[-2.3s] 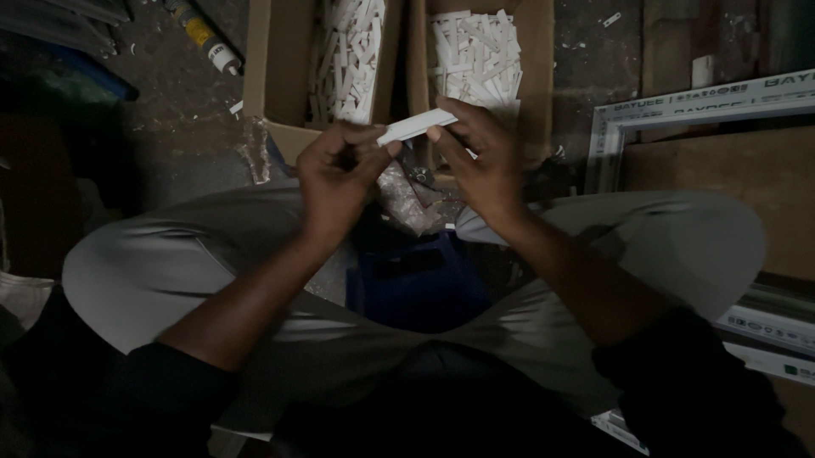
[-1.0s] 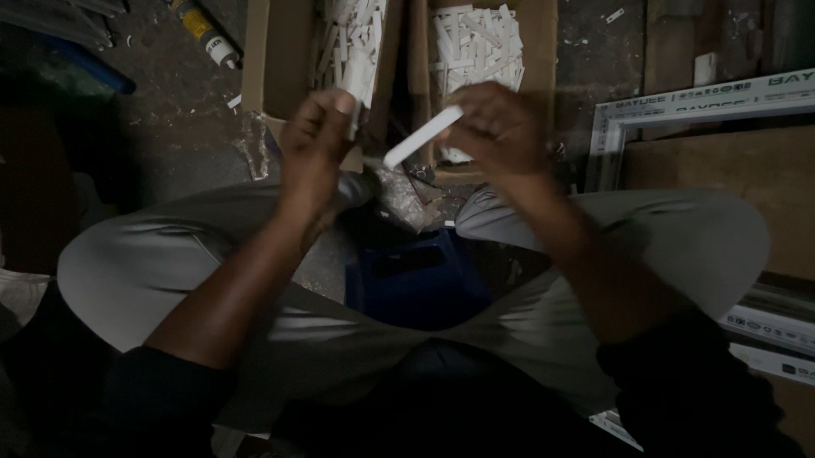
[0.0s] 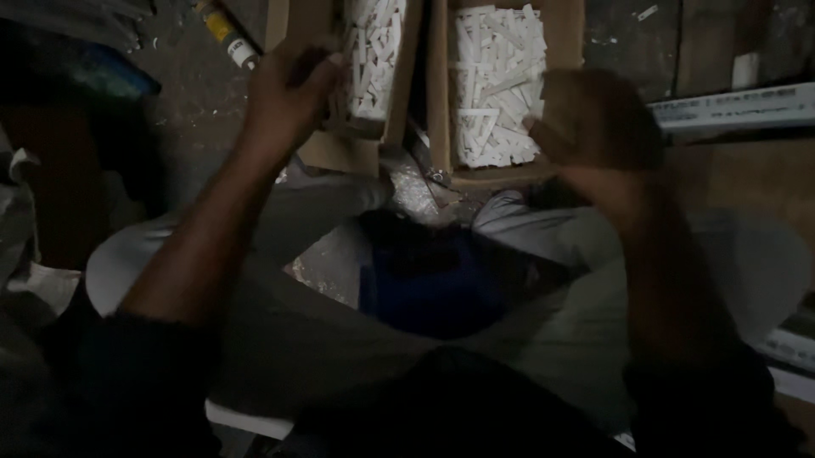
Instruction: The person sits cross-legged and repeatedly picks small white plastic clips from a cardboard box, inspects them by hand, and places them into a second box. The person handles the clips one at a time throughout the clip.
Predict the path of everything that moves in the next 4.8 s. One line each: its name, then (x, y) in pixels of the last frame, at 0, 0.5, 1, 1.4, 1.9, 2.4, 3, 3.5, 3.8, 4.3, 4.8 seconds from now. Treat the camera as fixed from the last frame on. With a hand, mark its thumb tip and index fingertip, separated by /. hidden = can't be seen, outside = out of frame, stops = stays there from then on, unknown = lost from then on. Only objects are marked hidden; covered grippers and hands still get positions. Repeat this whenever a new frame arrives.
white plastic clip: hidden hidden hidden hidden (405, 126) (419, 122) (420, 122) (425, 124) (432, 124) (431, 122) (436, 141)
left hand: (330, 69)/(334, 66) (361, 75)/(355, 66) (355, 73)/(352, 71) (353, 46)/(359, 49) (400, 135)/(378, 120) (379, 119)/(387, 107) (379, 121)/(383, 105) (396, 138)/(390, 113) (403, 142)/(397, 121) (402, 138)/(394, 113) (404, 144)/(396, 123)
right hand: (523, 125)/(539, 75) (473, 278)/(453, 224) (469, 294)/(444, 238) (452, 223)/(443, 177) (427, 169)/(421, 149) (449, 141)/(441, 121) (452, 142)/(449, 117) (453, 137)/(456, 111) (463, 129)/(464, 108) (457, 130)/(463, 112) (460, 134)/(456, 134)

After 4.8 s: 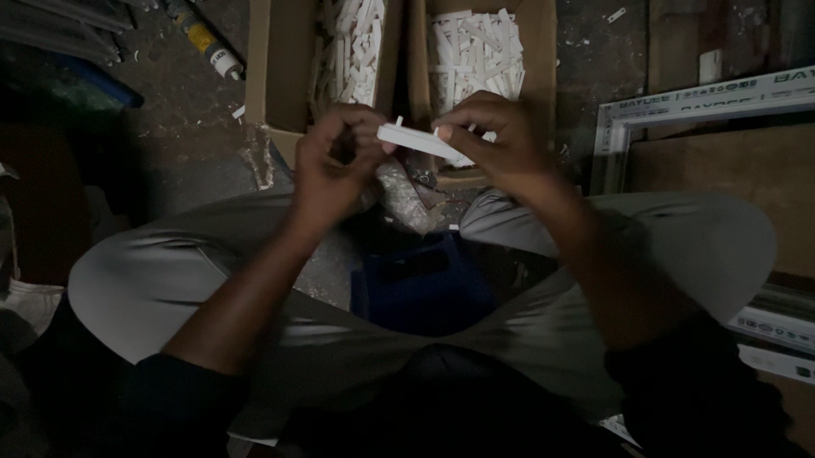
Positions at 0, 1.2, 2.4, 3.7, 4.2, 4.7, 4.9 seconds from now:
white plastic clip: (420, 141) (418, 171) hidden hidden hidden hidden hidden
left hand: (389, 145)/(380, 125) (402, 175)/(389, 154) (323, 85)/(329, 57) (371, 129)/(361, 90) (372, 137)/(364, 112) (370, 138)/(360, 115) (373, 136)/(365, 108)
right hand: (443, 134)/(439, 134) (424, 200)/(422, 154) (444, 291)/(430, 227) (418, 160)/(417, 143) (428, 141)/(423, 118) (425, 142)/(425, 120) (426, 138)/(423, 111)

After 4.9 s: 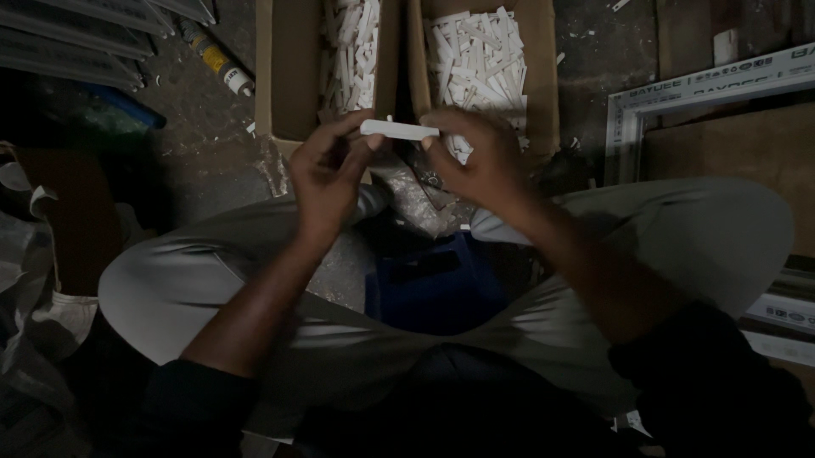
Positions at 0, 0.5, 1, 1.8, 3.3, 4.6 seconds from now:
white plastic clip: (400, 130) (418, 172) (418, 161) (388, 136) (408, 147) (420, 144)
left hand: (375, 140)/(367, 113) (395, 161)/(401, 131) (395, 157)/(395, 128) (360, 136)/(362, 126) (393, 162)/(381, 143) (392, 160)/(387, 151)
right hand: (428, 139)/(424, 113) (423, 156)/(419, 156) (424, 148)/(420, 155) (422, 149)/(416, 143) (431, 137)/(426, 131) (480, 76)/(466, 79)

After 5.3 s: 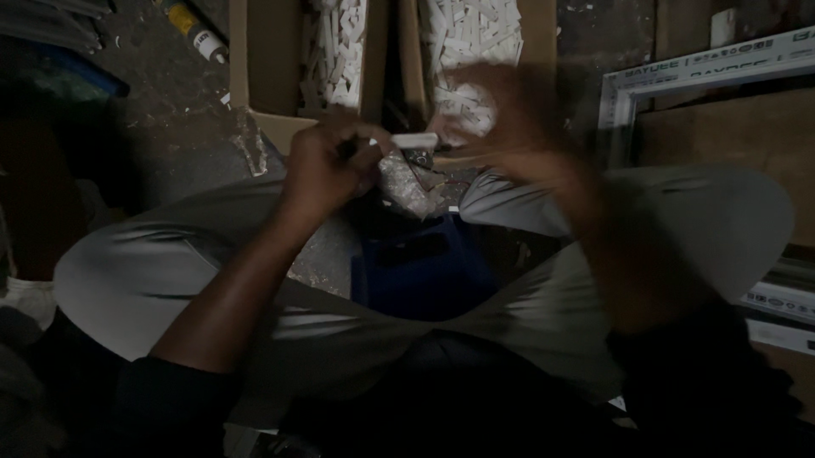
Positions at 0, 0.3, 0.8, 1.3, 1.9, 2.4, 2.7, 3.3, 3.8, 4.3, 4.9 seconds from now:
white plastic clip: (410, 141) (438, 121) hidden hidden hidden hidden hidden hidden hidden hidden hidden
white plastic clip: hidden hidden hidden hidden hidden (391, 102) (398, 97) (390, 106) (405, 133) (406, 156) hidden
left hand: (384, 151)/(385, 145) (367, 133)/(360, 102) (332, 40)/(328, 23) (342, 39)/(338, 24) (330, 21)/(321, 5) (341, 95)/(342, 89) (363, 111)/(355, 93) (348, 109)/(344, 85) (371, 142)/(366, 120) (385, 149)/(377, 133) (324, 41)/(314, 29)
right hand: (439, 134)/(445, 78) (450, 150)/(447, 123) (440, 224)/(432, 167) (444, 305)/(423, 245) (439, 210)/(437, 170) (424, 120)/(421, 90) (439, 104)/(436, 86) (437, 105)/(425, 93) (450, 93)/(445, 92) (421, 157)/(417, 110) (464, 155)/(477, 100)

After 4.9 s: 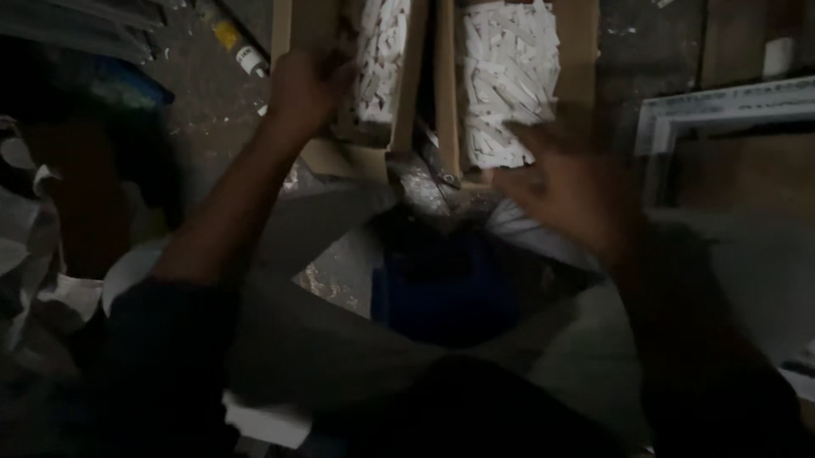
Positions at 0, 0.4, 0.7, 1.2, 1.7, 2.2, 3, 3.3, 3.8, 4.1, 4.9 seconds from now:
white plastic clip: hidden hidden hidden hidden hidden (436, 119) (442, 130) (442, 129) (441, 127) (441, 124) (451, 177)
left hand: (361, 61)/(351, 48) (383, 68)/(378, 56) (376, 67)/(372, 56) (403, 33)/(402, 17) (451, 107)/(471, 85) (412, 146)/(413, 124) (415, 147)/(409, 126) (411, 148)/(407, 129) (411, 150)/(404, 122) (402, 140)/(400, 119) (408, 197)/(396, 188)
right hand: (494, 183)/(510, 127) (490, 269)/(487, 210) unknown

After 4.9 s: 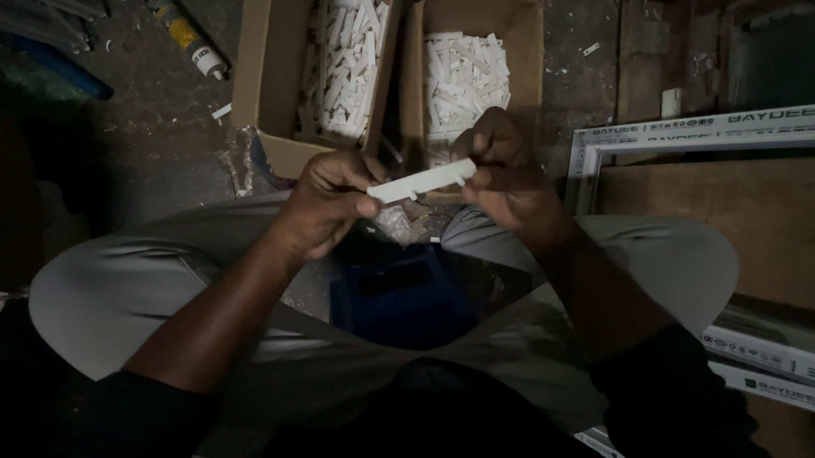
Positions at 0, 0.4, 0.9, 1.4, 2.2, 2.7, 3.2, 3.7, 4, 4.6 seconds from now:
white plastic clip: (422, 182) (422, 140) (427, 148) (407, 191) (394, 165) (401, 138) (408, 142) (407, 152) (418, 188) (414, 180)
left hand: (379, 200)/(368, 191) (387, 179)/(375, 170) (404, 190)/(401, 144) (409, 199)/(412, 164) (390, 161)/(385, 114) (379, 150)/(372, 110) (382, 162)/(374, 125) (385, 165)/(375, 142) (396, 188)/(400, 166) (393, 187)/(395, 167)
right hand: (479, 175)/(482, 147) (474, 122)/(470, 132) (444, 150)/(443, 159) (415, 195)/(421, 192) (410, 192)/(412, 179) (425, 165)/(424, 140) (425, 158)/(436, 122) (431, 148)/(429, 142) (412, 166)/(403, 165) (534, 75)/(536, 56)

